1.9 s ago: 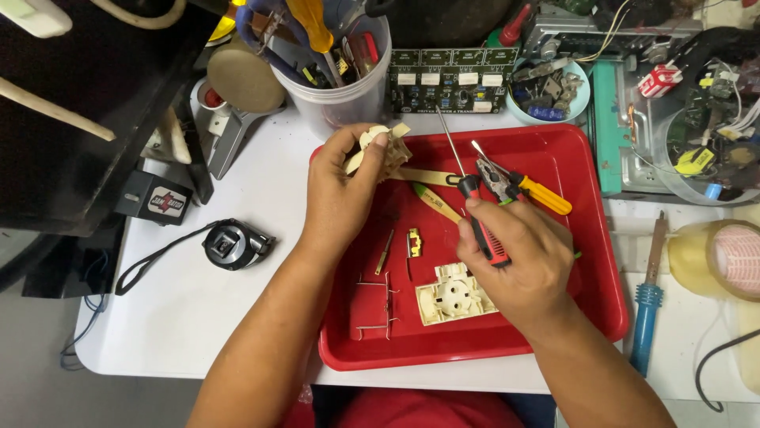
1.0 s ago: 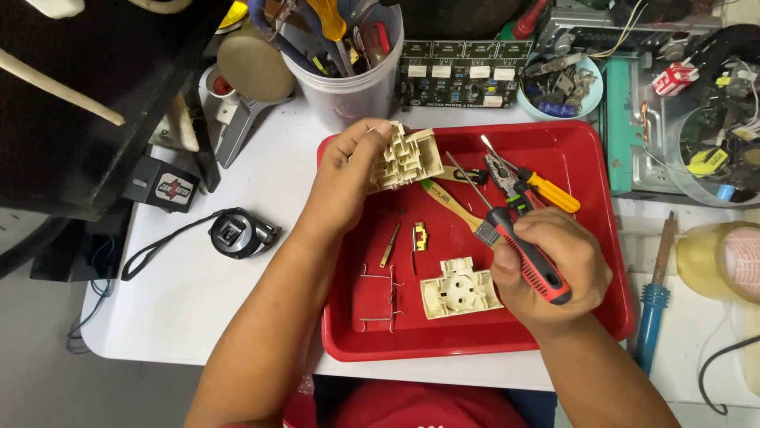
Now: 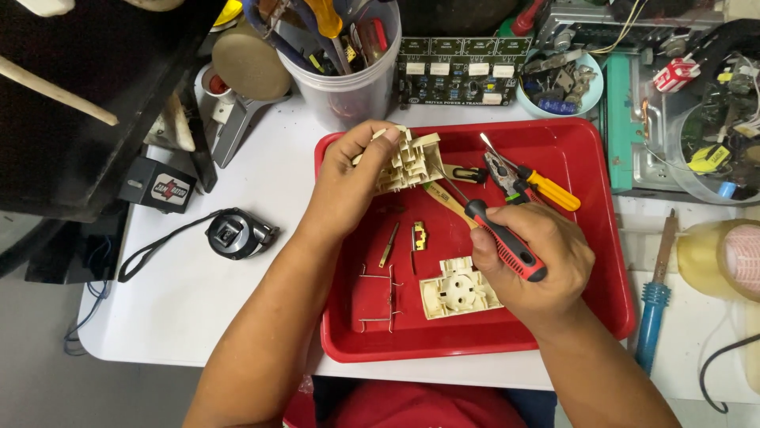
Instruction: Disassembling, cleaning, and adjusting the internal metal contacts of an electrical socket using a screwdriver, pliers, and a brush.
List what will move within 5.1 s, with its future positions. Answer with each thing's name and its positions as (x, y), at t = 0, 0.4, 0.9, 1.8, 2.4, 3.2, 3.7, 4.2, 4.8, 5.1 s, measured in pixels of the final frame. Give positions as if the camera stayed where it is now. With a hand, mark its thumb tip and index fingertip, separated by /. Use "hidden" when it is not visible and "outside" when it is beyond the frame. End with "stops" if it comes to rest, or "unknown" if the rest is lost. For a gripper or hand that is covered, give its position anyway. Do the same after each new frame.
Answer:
cream plastic socket housing: (405, 160) (400, 154) (402, 155) (394, 149) (392, 143) (399, 150) (396, 150) (394, 149) (398, 154) (398, 154)
red and black screwdriver: (492, 226) (497, 228) (476, 220) (460, 219) (466, 188) (467, 181) (466, 179) (457, 188) (459, 189) (466, 188)
left hand: (393, 134)/(408, 141) (392, 127)/(405, 134) (394, 128)/(406, 135) (395, 134)/(402, 134) (389, 127)/(397, 126) (398, 133)/(403, 131) stops
right hand: (474, 229)/(491, 216) (483, 231)/(500, 218) (459, 224)/(473, 211) (448, 219)/(438, 207) (476, 214)/(481, 184) (479, 200)/(480, 179) (479, 201)/(485, 180) (468, 211)/(472, 180) (469, 214)/(465, 185) (471, 205)/(489, 198)

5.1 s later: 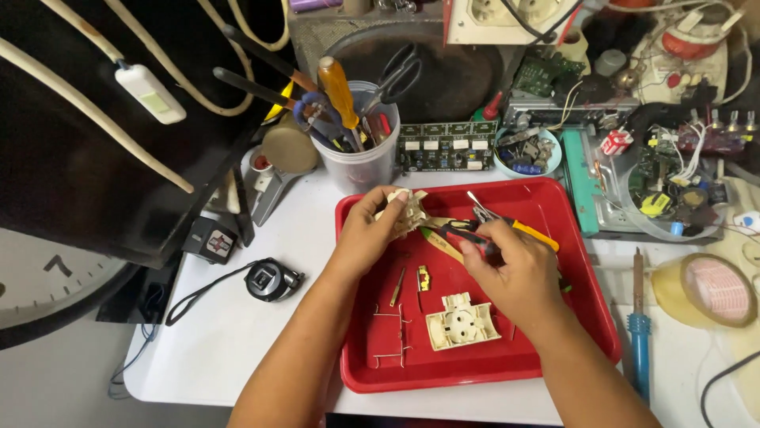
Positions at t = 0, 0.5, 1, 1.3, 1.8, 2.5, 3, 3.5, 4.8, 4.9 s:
red and black screwdriver: (458, 233) (456, 234) (457, 240) (463, 230) (457, 235) (462, 255) (470, 261) (465, 262) (450, 259) (453, 259)
left hand: (401, 195)/(406, 195) (401, 192)/(406, 191) (406, 196)/(411, 195) (409, 195)/(415, 194) (389, 182)/(398, 181) (398, 190)/(404, 185) (379, 187)/(393, 181) (383, 186)/(397, 183) (387, 190)/(400, 191) (397, 193)/(407, 194)
right hand: (463, 246)/(478, 240) (460, 249)/(470, 235) (458, 257)/(467, 226) (465, 246)/(472, 221) (460, 249)/(471, 238) (450, 259)/(453, 250) (458, 265)/(460, 256) (452, 267)/(455, 257) (437, 267)/(440, 250) (438, 265)/(442, 247)

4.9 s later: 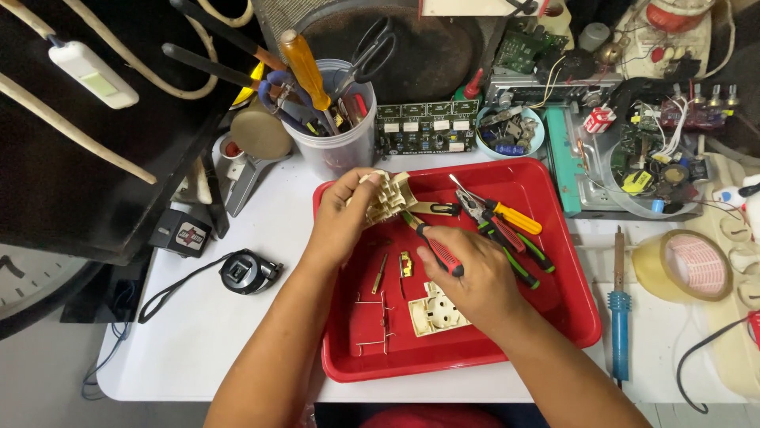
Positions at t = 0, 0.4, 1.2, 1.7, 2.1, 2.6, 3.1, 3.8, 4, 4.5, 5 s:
red and black screwdriver: (432, 244) (432, 239) (442, 229) (435, 222) (433, 220) (470, 234) (464, 236) (461, 238) (470, 230) (457, 238) (445, 237)
left hand: (374, 178)/(385, 178) (369, 175)/(381, 177) (386, 183)/(395, 183) (375, 179)/(384, 179) (376, 176)/(384, 178) (359, 173)/(371, 174) (361, 172)/(374, 175) stops
right hand: (418, 251)/(421, 232) (421, 247)/(421, 233) (431, 234)/(438, 219) (442, 241)/(451, 218) (439, 232)/(441, 215) (480, 257)/(494, 238) (474, 259)/(485, 237) (469, 261)/(479, 237) (483, 253)/(491, 231) (467, 256)/(477, 234) (452, 257)/(458, 235)

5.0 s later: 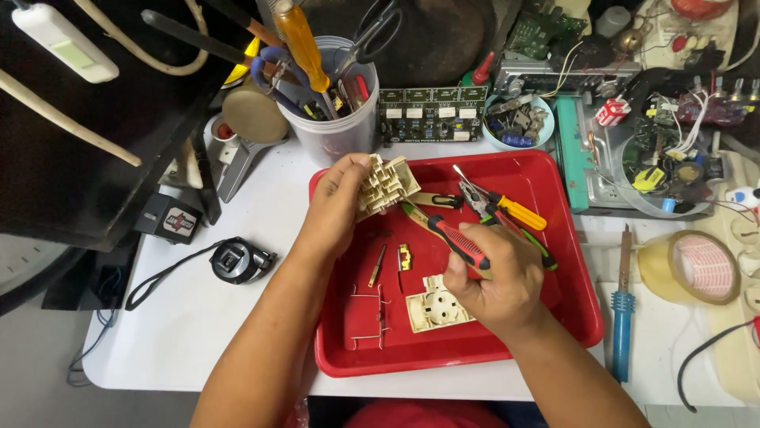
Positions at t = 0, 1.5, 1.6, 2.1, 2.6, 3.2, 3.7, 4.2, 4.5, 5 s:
red and black screwdriver: (448, 233) (436, 219) (431, 222) (432, 228) (427, 227) (427, 228) (431, 233) (448, 238) (444, 238) (436, 232)
right hand: (454, 254)/(461, 231) (436, 232)/(455, 219) (431, 234)/(435, 217) (426, 235)/(431, 221) (425, 234)/(419, 221) (426, 240)/(420, 227) (421, 239)/(429, 229) (442, 246)/(452, 232) (439, 245)/(449, 232) (428, 243)/(438, 227)

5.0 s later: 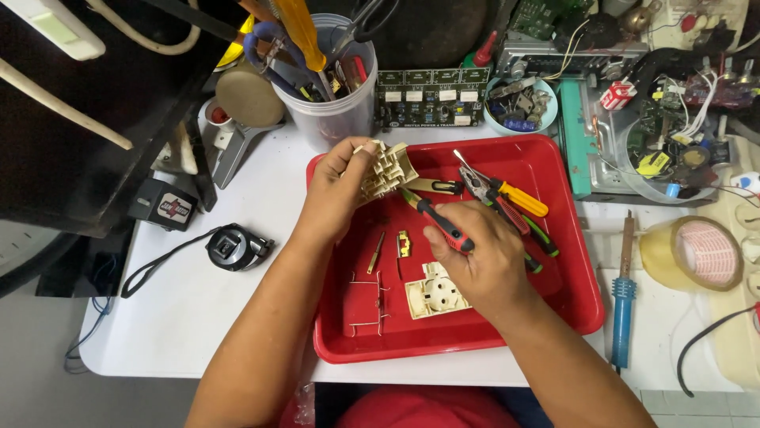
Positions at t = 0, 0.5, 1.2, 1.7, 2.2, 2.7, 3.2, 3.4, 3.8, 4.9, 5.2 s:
red and black screwdriver: (435, 216) (439, 216) (431, 218) (437, 217) (436, 215) (433, 218) (437, 217) (440, 218) (442, 220) (480, 222) (479, 213)
left hand: (370, 147)/(381, 150) (373, 148)/(384, 150) (371, 145)/(384, 147) (370, 146)/(382, 147) (369, 144)/(381, 149) (369, 145)/(380, 150) (370, 147)/(383, 152) (372, 147)/(385, 151) (374, 147)/(384, 153) (357, 143)/(370, 144) (355, 142)/(365, 143)
right hand: (427, 229)/(437, 211) (429, 230)/(439, 212) (422, 232)/(430, 212) (430, 229)/(437, 211) (429, 227)/(438, 211) (424, 231)/(433, 213) (429, 228)/(438, 214) (432, 227)/(443, 211) (434, 229)/(446, 214) (487, 240)/(491, 221) (472, 236)/(477, 211)

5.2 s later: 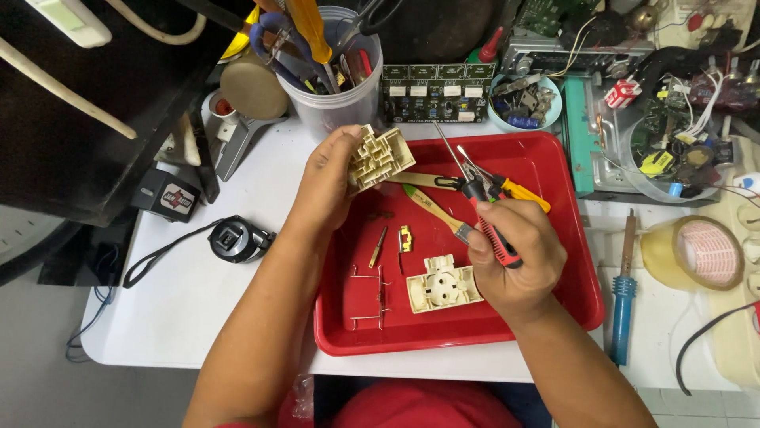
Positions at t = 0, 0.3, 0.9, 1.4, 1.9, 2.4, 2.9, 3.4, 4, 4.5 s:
cream plastic socket housing: (380, 157) (381, 158) (384, 159) (387, 160) (390, 166) (390, 167) (417, 183) (431, 189) (432, 191) (417, 177)
red and black screwdriver: (482, 207) (483, 206) (450, 226) (442, 226) (439, 222) (492, 228) (465, 234) (466, 236) (467, 239) (491, 231)
left hand: (359, 136)/(369, 137) (359, 135)/(370, 138) (364, 137)/(377, 139) (369, 138)/(382, 141) (378, 142)/(389, 144) (371, 141)/(384, 144) (389, 155)/(414, 156) (401, 168)/(428, 159) (404, 169)/(431, 160) (390, 152)/(414, 150)
right hand: (475, 230)/(480, 205) (462, 218)/(484, 202) (435, 232)/(449, 221) (426, 234)/(439, 220) (427, 228)/(438, 213) (483, 227)/(489, 217) (439, 210)/(446, 201) (448, 208)/(451, 205) (450, 210)/(454, 211) (468, 216)/(470, 203)

